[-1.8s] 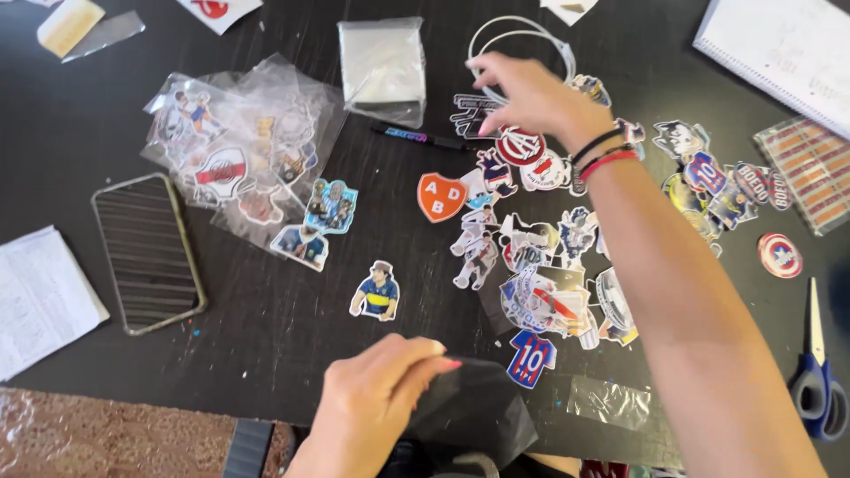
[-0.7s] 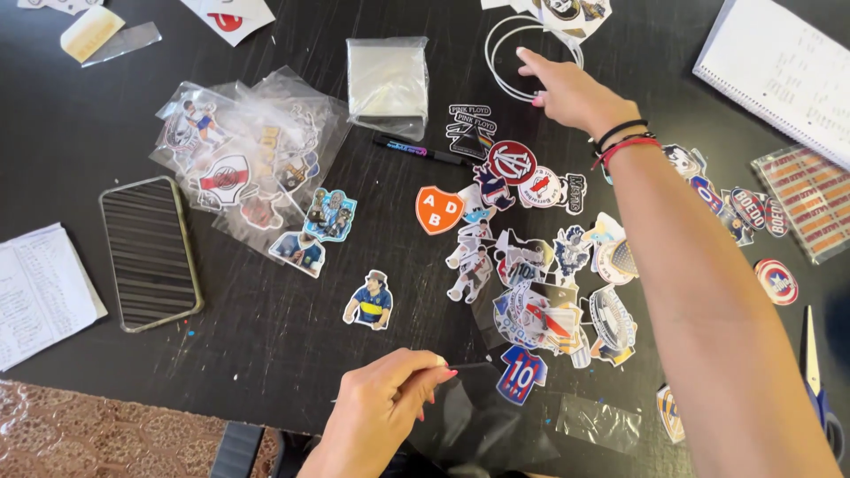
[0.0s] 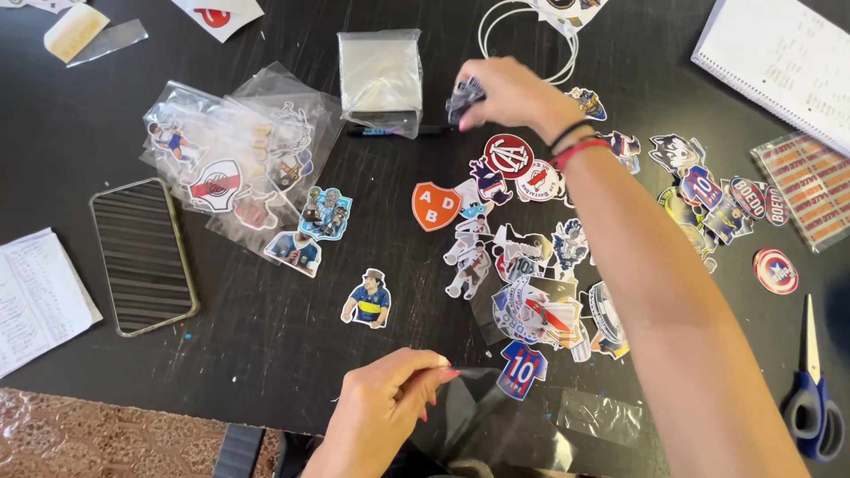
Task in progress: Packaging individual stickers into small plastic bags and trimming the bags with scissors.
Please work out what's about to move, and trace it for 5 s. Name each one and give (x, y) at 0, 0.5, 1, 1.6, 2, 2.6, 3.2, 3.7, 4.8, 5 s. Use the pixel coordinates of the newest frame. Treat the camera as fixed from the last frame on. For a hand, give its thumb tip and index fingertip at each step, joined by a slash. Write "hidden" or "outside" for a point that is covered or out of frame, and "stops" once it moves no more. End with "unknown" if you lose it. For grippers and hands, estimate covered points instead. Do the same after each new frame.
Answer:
clear plastic bag: (498, 418) (502, 404) (501, 449) (513, 435) (542, 404) (538, 431) (534, 473) outside (514, 419) (508, 421)
black Pink Floyd stickers: (465, 101) (512, 376) (513, 429) (516, 447) (562, 420) (659, 456) outside outside (539, 450) (540, 448)
left hand: (446, 377)/(443, 380) (483, 335)/(481, 343) (507, 378)/(479, 370) (510, 398)/(486, 390) (514, 399)/(482, 327) (469, 409)/(463, 379) (511, 444)/(500, 428) (507, 433)/(508, 420) (493, 362)/(494, 352) (491, 371)/(485, 361)
right hand: (464, 131)/(461, 99) (496, 390)/(489, 378) (507, 429)/(505, 422) (517, 447)/(510, 442) (550, 415)/(541, 401) (660, 460)/(652, 444) outside (545, 476)/(537, 474) (533, 454)/(528, 445) (538, 449)/(534, 442)

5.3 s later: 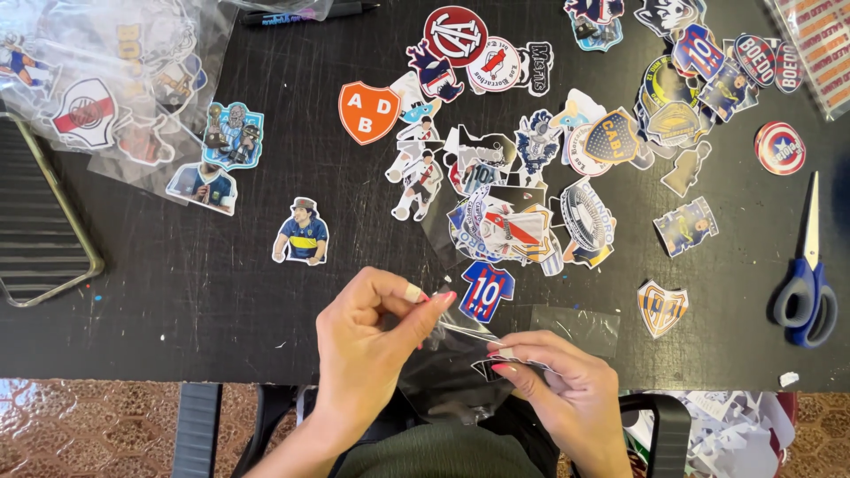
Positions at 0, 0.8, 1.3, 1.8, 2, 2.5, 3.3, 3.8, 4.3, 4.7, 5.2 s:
clear plastic bag: (454, 356) (472, 336) (466, 323) (470, 335) (490, 337) (489, 347) (484, 364) (468, 371) (492, 378) (494, 374) (517, 328)
black Pink Floyd stickers: (502, 364) (540, 341) (521, 346) (611, 309) (611, 316) (550, 297) (512, 321) (468, 345) (492, 364) (508, 336) (499, 314)
left hand: (445, 300)/(417, 307) (439, 289)/(424, 247) (445, 290)/(437, 248) (453, 299)/(444, 251) (464, 309)/(463, 257) (487, 328)/(478, 270) (492, 339)/(489, 272) (475, 305)/(458, 251) (490, 336)/(463, 258) (493, 373)/(469, 257) (480, 339)/(478, 331)
right hand: (499, 371)/(495, 364) (523, 341)/(523, 325) (509, 352)/(511, 346) (604, 313)/(600, 294) (599, 321)/(619, 305) (554, 299)/(570, 291) (522, 322)/(517, 299) (509, 345)/(503, 314) (531, 338)/(524, 330) (563, 308)/(553, 314) (538, 362)/(547, 286)

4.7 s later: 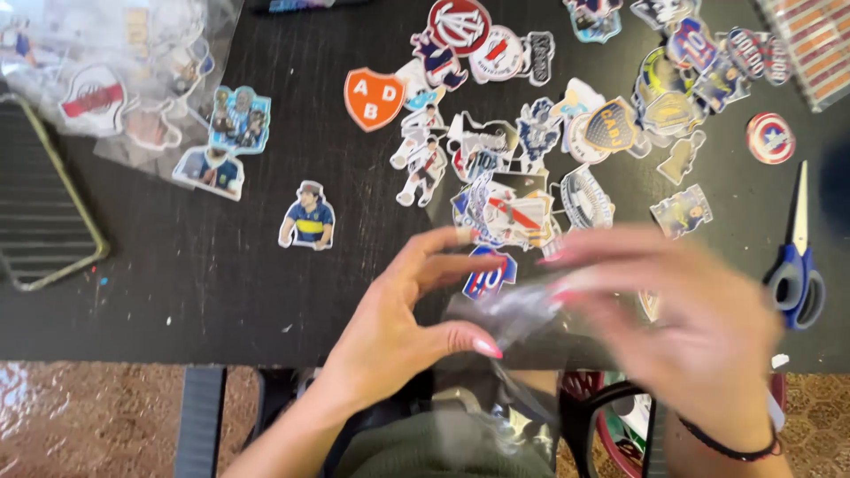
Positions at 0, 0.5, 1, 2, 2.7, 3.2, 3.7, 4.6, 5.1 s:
clear plastic bag: (498, 352) (518, 311) (522, 300) (549, 248) (557, 247) (530, 290) (503, 328) (487, 303) (505, 293)
black Pink Floyd stickers: (511, 316) (500, 299) (532, 280) (579, 237) (560, 241) (503, 291) (500, 321) (482, 310) (472, 304)
left hand: (497, 351)/(472, 242) (482, 324)/(479, 317) (469, 318)/(456, 329) (390, 256)/(380, 210) (437, 284)/(411, 243) (483, 273)/(468, 249) (476, 271)/(449, 242) (487, 293)/(454, 249) (506, 333)/(491, 235)
right hand: (564, 287)/(555, 293) (539, 343)/(546, 270) (557, 275)/(585, 269) (607, 244)/(630, 249) (641, 238)/(661, 196) (529, 314)/(535, 276) (544, 268)/(537, 273) (526, 268)/(546, 212) (550, 273)/(601, 219)

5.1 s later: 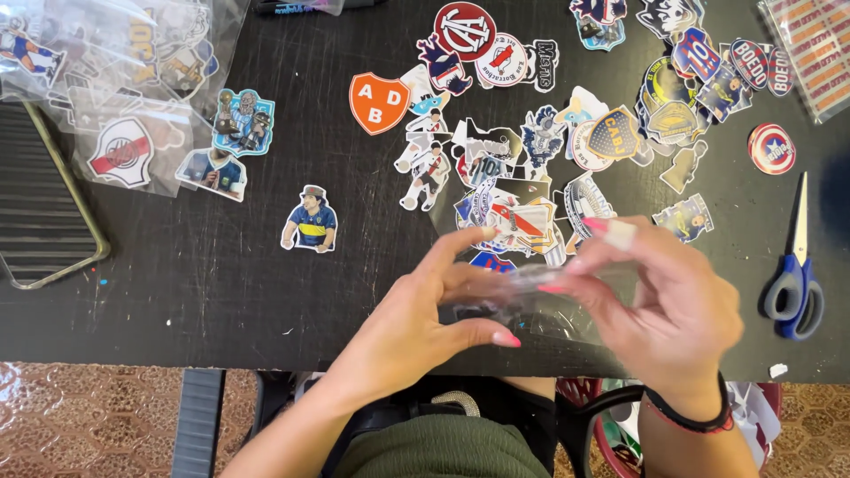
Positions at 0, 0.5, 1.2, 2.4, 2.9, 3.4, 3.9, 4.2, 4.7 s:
clear plastic bag: (511, 299) (496, 305) (479, 306) (439, 275) (474, 257) (478, 250) (480, 253) stops
black Pink Floyd stickers: (478, 309) hidden hidden (414, 320) hidden hidden hidden hidden hidden
blue-handled scissors: (794, 264) (794, 264) (794, 264) (691, 333) (614, 322) (600, 308) stops
left hand: (512, 338)/(497, 239) (504, 342)/(506, 282) (461, 292)/(480, 294) (438, 235)/(457, 246) (458, 208)/(476, 238) (454, 209)/(479, 231) (457, 212)/(481, 240) (461, 213)/(482, 241) (458, 231)/(476, 241)
right hand: (558, 280)/(612, 227) (534, 292)/(563, 191) (734, 215)/(788, 182) (689, 359)/(647, 351) (608, 386)/(608, 370) (580, 367)/(616, 349) (577, 366)/(617, 354) (579, 364)/(622, 352) (576, 355)/(627, 351)

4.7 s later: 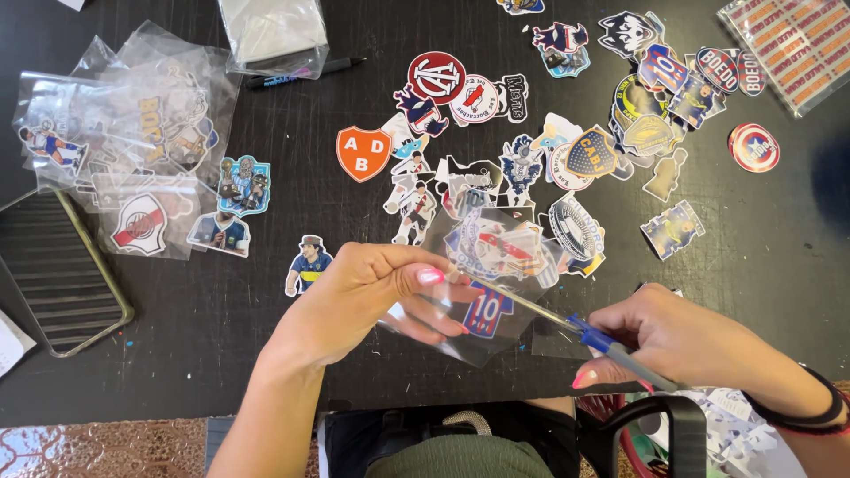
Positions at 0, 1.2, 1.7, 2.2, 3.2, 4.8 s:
clear plastic bag: (465, 292) (480, 316) (403, 266) (480, 365) (464, 333) (147, 178)
blue-handled scissors: (582, 332) (558, 335) (616, 264) (533, 221) (535, 375) (778, 271)
left hand: (438, 271)/(459, 277) (490, 333)/(503, 316) (411, 281)/(420, 260) (482, 351)/(488, 360) (467, 323)/(489, 300) (117, 151)/(145, 101)
right hand: (577, 375)/(629, 367) (555, 390)/(605, 366) (590, 278)/(583, 284) (497, 299)/(493, 273) (543, 430)/(561, 423) (766, 301)/(786, 320)

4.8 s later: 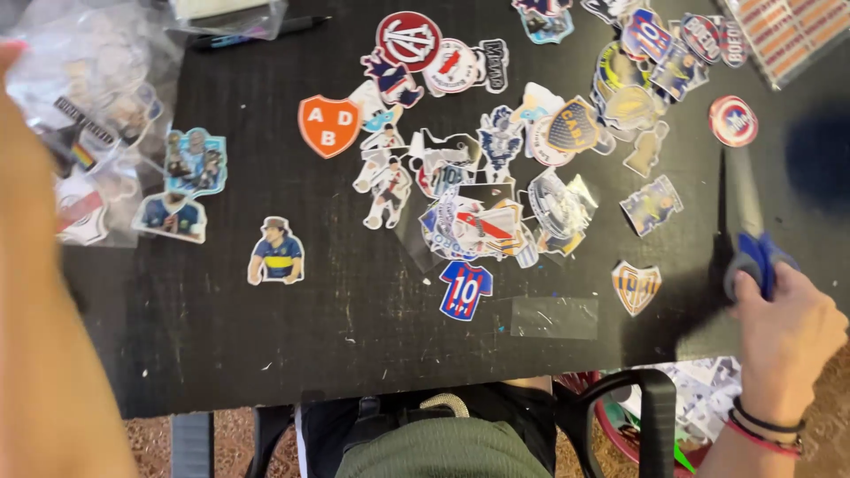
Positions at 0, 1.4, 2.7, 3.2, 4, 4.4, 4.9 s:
blue-handled scissors: (752, 242) (735, 230) stops
blue and gold CABJ shield sticker: (572, 126) (572, 126) (577, 120) (540, 148) (376, 253) (385, 243) (385, 240)
white sticker with red stripe: (483, 226) (483, 226) (483, 226) (483, 226) (481, 201) (482, 204) (508, 189)
clear plastic offcut strip: (554, 317) (538, 404) hidden hidden hidden hidden hidden
left hand: (42, 119)/(73, 60) (538, 368)/(541, 344) (413, 288)/(391, 276) (422, 287)/(401, 268) (365, 271)/(366, 258) (378, 262)/(347, 240) (383, 259)/(377, 256)
right hand: (739, 272)/(756, 289) (560, 374)/(554, 387) (579, 149)/(616, 109) (540, 161)/(553, 156) (496, 209)/(495, 153) (483, 232)/(482, 158) (511, 188)/(515, 164)

